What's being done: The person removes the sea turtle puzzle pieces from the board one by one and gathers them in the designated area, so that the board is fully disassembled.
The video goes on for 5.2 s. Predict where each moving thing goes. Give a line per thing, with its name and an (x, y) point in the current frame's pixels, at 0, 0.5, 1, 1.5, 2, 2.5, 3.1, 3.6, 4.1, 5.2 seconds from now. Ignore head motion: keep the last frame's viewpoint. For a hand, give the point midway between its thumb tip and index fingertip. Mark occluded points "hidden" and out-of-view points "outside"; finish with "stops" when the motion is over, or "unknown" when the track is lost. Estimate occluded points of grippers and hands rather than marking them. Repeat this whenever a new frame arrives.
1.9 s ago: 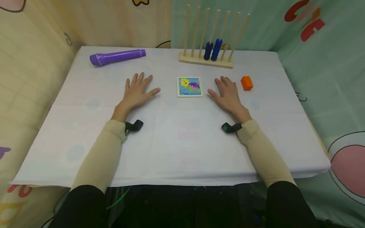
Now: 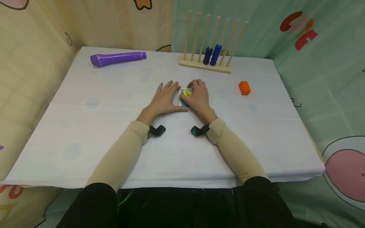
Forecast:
blue and yellow corner puzzle piece: (185, 92) (185, 93) (185, 92) (185, 92) (187, 91) (187, 94) (207, 89) (207, 90) hidden hidden
yellow and blue edge puzzle piece: (193, 90) (193, 90) (193, 90) (193, 90) (193, 90) (193, 90) (193, 90) (193, 90) (192, 97) (193, 98)
right hand: (184, 90) (184, 90) (183, 90) (182, 89) (182, 89) (186, 86) (207, 84) (207, 85) (186, 95) (188, 98)

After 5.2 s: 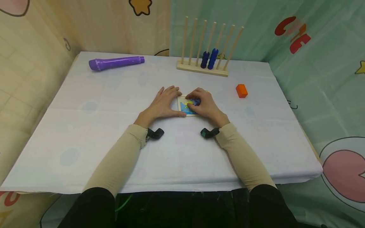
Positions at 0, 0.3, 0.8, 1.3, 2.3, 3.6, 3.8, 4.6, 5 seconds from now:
yellow and blue edge puzzle piece: (190, 100) (191, 101) (191, 101) (194, 92) (214, 92) stops
right hand: (186, 101) (189, 103) (189, 100) (194, 90) (216, 88) (193, 96) stops

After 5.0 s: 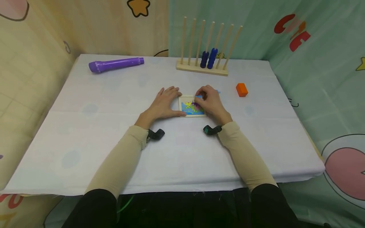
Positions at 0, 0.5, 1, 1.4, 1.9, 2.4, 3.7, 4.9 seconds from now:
light blue corner puzzle piece: (199, 97) (207, 90) (222, 91) (222, 91) (224, 93) hidden (225, 91) (225, 91)
right hand: (195, 97) (203, 89) (223, 87) (225, 87) (222, 91) (211, 89) (195, 96) (185, 101)

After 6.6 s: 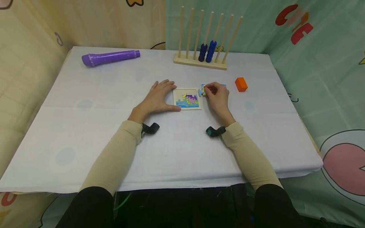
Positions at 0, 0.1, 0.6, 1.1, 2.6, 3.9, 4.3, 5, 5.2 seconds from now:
right hand: (205, 87) (205, 87) (209, 89) (204, 92) (185, 98) (183, 97) (182, 96) (184, 94) (186, 92)

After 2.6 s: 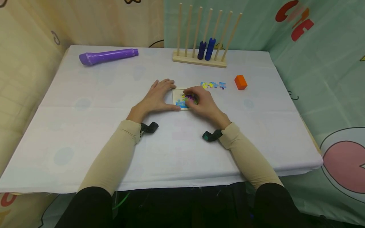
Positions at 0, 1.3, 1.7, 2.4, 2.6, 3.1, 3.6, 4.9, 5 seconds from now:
yellow, green and purple puzzle piece: (186, 98) (186, 98) (187, 97) (186, 95) (187, 96) (189, 95) (193, 95) (220, 92) (220, 92)
right hand: (184, 96) (181, 95) (181, 94) (182, 92) (184, 91) (188, 88) (192, 87) (222, 84) (222, 85)

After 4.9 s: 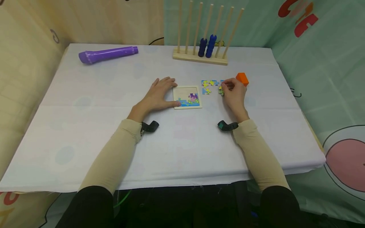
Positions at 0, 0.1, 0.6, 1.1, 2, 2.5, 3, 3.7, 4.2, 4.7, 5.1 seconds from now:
purple and pink puzzle piece: (193, 96) (193, 96) (193, 96) (193, 96) (193, 96) (194, 94) (210, 85) (220, 87) stops
right hand: (223, 82) (223, 83) (219, 83) (209, 85) (192, 95) (195, 90) (212, 81) (225, 82) (228, 83) (229, 84) (216, 84)

